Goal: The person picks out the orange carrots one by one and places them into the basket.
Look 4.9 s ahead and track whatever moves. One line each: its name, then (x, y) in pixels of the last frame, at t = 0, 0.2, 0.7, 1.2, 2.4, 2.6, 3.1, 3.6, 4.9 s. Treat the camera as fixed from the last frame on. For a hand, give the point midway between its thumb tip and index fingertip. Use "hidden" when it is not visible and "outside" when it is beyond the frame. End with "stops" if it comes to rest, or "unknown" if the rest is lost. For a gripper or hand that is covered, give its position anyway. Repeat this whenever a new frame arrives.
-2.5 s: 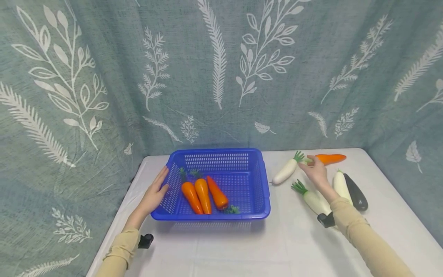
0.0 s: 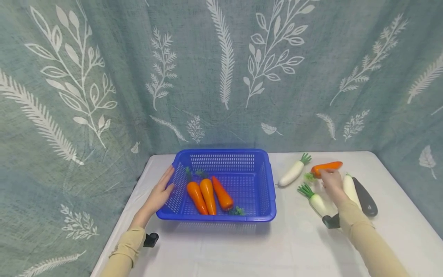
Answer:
orange carrot with light green leaves: (325, 168) (325, 169) (325, 169) (325, 169) (324, 169) (323, 169) (323, 169) (325, 167) (319, 159)
right hand: (313, 170) (316, 169) (311, 163) (307, 165) (307, 166) (307, 167) (308, 166) (311, 163) (304, 155)

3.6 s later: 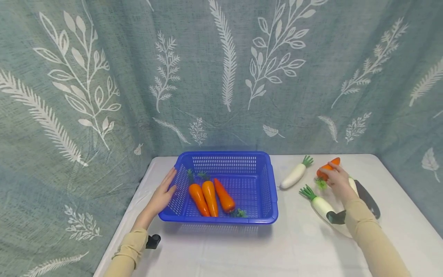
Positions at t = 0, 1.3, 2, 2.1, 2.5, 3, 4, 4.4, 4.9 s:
orange carrot with light green leaves: (327, 169) (321, 161) (304, 159) (302, 159) (291, 159) (280, 160) (263, 162) (254, 163) (246, 168)
right hand: (313, 165) (306, 158) (289, 157) (288, 157) (279, 158) (269, 159) (252, 161) (244, 163) (236, 166)

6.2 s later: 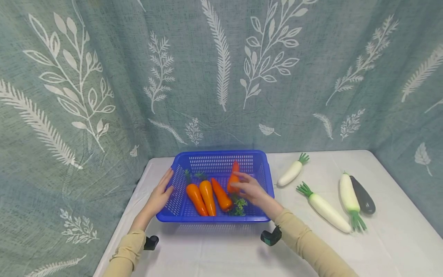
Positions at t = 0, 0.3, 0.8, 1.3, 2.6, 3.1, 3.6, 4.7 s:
orange carrot with light green leaves: (234, 178) (234, 181) (234, 186) (234, 190) stops
right hand: (223, 178) (222, 181) (222, 186) (221, 190) (222, 195) stops

